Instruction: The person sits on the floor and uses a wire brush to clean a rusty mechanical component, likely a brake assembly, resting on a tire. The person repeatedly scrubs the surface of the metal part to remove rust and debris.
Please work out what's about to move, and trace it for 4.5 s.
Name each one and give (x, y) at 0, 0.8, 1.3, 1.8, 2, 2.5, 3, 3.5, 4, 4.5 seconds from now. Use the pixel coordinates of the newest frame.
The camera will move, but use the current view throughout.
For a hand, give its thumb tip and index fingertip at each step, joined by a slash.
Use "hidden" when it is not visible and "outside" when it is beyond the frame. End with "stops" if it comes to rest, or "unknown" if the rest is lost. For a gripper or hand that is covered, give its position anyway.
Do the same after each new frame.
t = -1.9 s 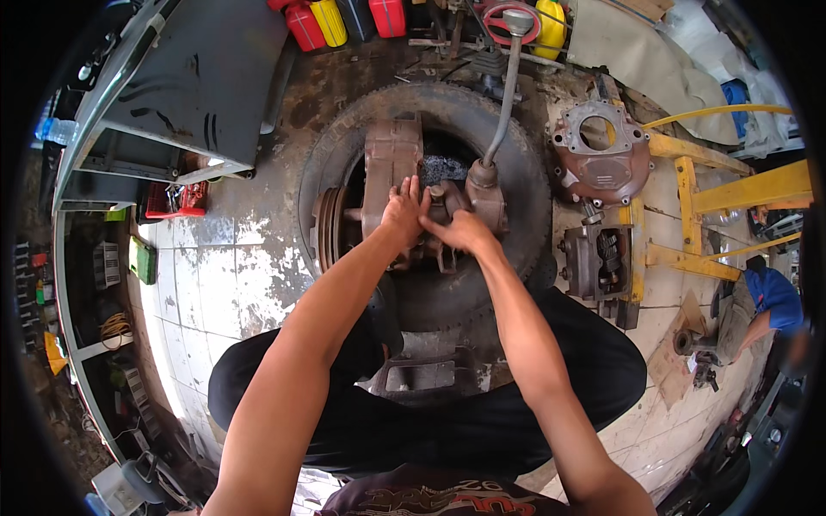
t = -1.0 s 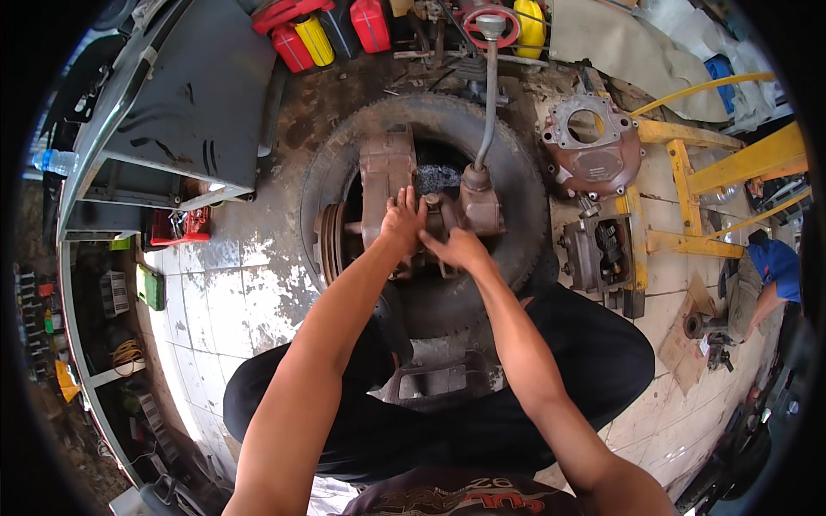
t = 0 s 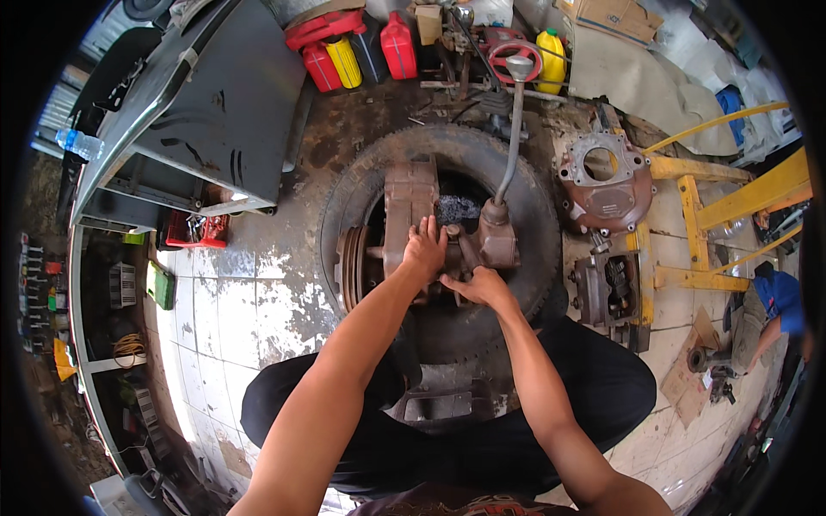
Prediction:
rusty gearbox with shift lever: (427, 237) (427, 237) (430, 242) (429, 243) (429, 243) (431, 246) (428, 247) (426, 248) (427, 250) (426, 260)
piece of brown sandpaper: (470, 253) (465, 261) (510, 275) (474, 226) (478, 247) (526, 276) (472, 213) (473, 253) (465, 215) (529, 259)
left hand: (435, 271)/(441, 227) (430, 269)/(439, 227) (435, 279)/(443, 226) (434, 281)/(440, 228) (435, 279)/(443, 228) (439, 276)/(449, 225) (442, 269)/(449, 229) (441, 270)/(448, 232) (454, 310)/(451, 302) (481, 290)/(467, 282)
right hand: (440, 280)/(469, 237) (441, 271)/(461, 241) (502, 274)/(514, 294) (465, 241)/(475, 236) (464, 259)/(473, 258) (518, 286)/(527, 274) (483, 225)/(479, 208) (475, 268)/(480, 257) (475, 233)/(473, 216) (531, 249)/(531, 235)

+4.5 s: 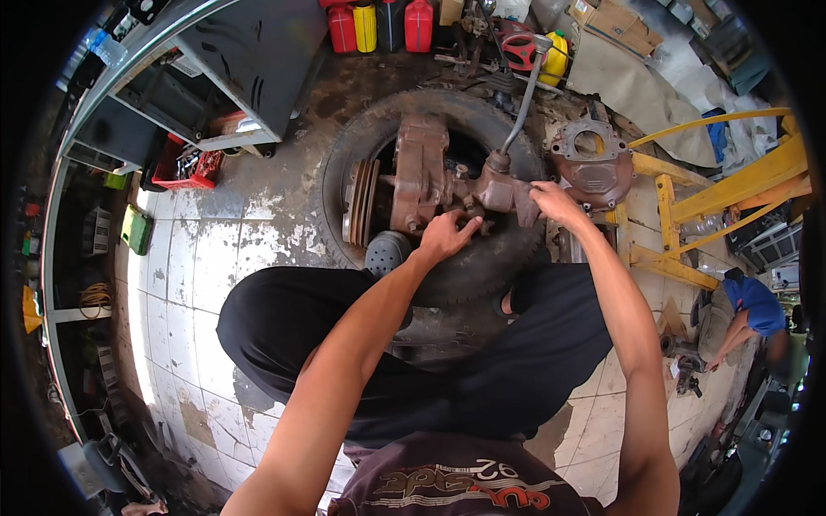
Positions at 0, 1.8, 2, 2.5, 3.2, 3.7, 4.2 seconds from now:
piece of brown sandpaper: (525, 203) (511, 231) (509, 231) (505, 238) hidden hidden (465, 185)
left hand: (483, 222)/(466, 220) (475, 199)/(472, 184) (476, 198)/(474, 191) (481, 225)/(472, 191) (505, 209)/(473, 178) (505, 211)/(473, 175) (489, 201)/(478, 185)
right hand: (530, 192)/(528, 183) (502, 237)/(514, 236) (502, 239)/(514, 236) (499, 241)/(505, 231) (492, 255)/(498, 243) (496, 247)/(501, 231) (501, 246)/(508, 230)

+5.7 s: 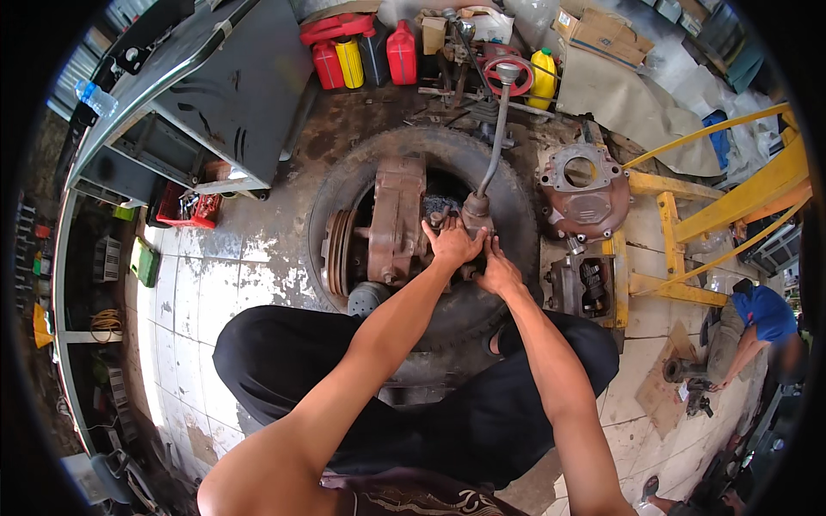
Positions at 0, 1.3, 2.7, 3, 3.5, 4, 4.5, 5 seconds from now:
piece of brown sandpaper: (447, 222) (460, 227) (452, 224) (460, 223) (455, 226) (452, 222) (457, 225) (466, 227)

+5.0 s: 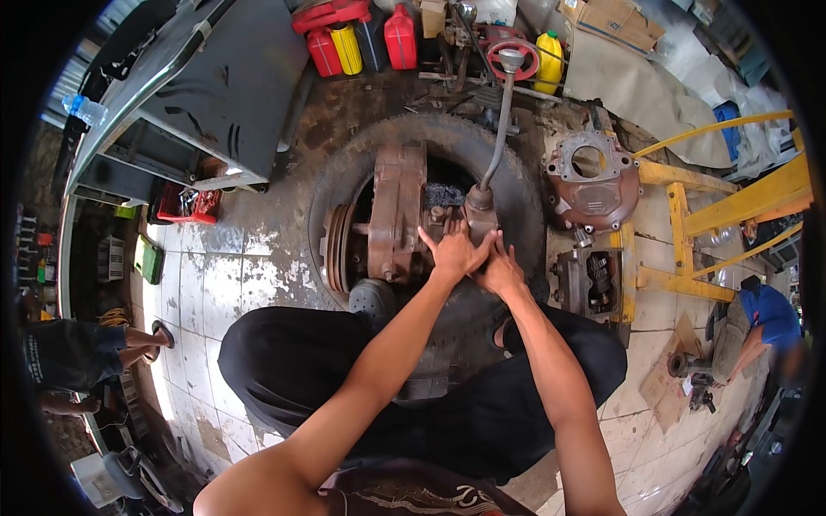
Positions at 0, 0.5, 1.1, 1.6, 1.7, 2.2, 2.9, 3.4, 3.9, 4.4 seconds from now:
piece of brown sandpaper: (454, 218) (440, 211) (439, 218) (437, 216) (438, 214) (436, 216) (440, 214) (444, 212) (440, 219) (433, 227)
left hand: (486, 231)/(447, 211) (458, 230)/(450, 205) (456, 227)/(446, 218) (460, 231)/(452, 219) (458, 230)/(451, 220) (449, 236)/(447, 225) (449, 237)/(443, 227) (453, 240)/(457, 223) (445, 259)/(455, 230) (440, 255)/(449, 230)

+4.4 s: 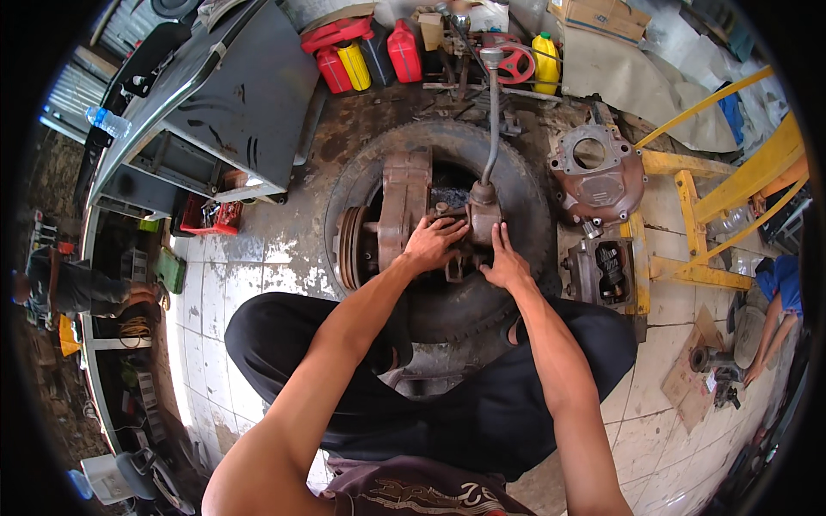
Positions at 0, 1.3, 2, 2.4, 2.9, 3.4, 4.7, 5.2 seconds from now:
piece of brown sandpaper: (450, 224) (459, 214) (452, 204) (459, 214) (458, 210) (452, 210) (460, 212) (461, 212)
left hand: (458, 251)/(465, 227) (496, 236)/(464, 209) (499, 231)/(459, 205) (501, 233)/(462, 210) (505, 233)/(466, 213) (500, 230)/(456, 217) (497, 222)/(463, 207) (497, 211)/(463, 210)
right hand: (484, 269)/(500, 223) (480, 273)/(500, 225) (476, 277)/(500, 228) (470, 275)/(502, 226) (474, 275)/(506, 224) (467, 280)/(497, 228) stops

